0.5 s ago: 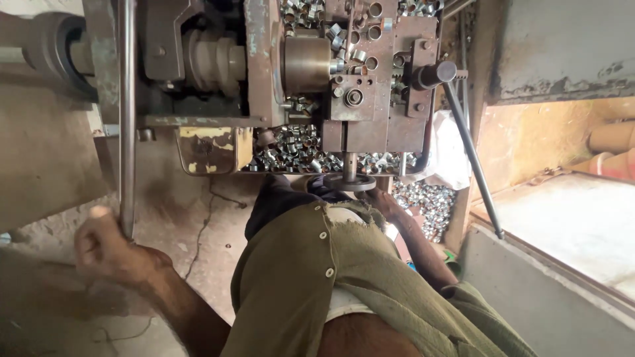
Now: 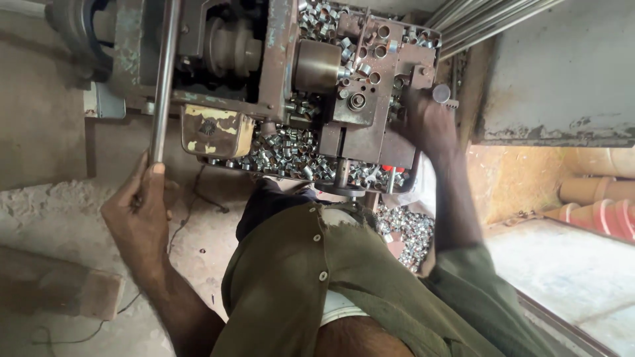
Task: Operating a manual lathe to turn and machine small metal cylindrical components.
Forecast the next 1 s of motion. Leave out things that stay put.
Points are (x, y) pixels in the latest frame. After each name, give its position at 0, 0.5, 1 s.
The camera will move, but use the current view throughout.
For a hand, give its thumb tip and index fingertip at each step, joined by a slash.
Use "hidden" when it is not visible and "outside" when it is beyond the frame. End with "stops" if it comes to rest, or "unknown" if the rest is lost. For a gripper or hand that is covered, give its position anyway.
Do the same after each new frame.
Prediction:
long shiny steel lever: (165, 81) (169, 81) (170, 70)
left hand: (160, 169)/(147, 151) (167, 163)/(155, 144) (167, 157)/(158, 141)
right hand: (389, 127)/(403, 100) (388, 76)/(385, 16) (373, 65)/(368, 44)

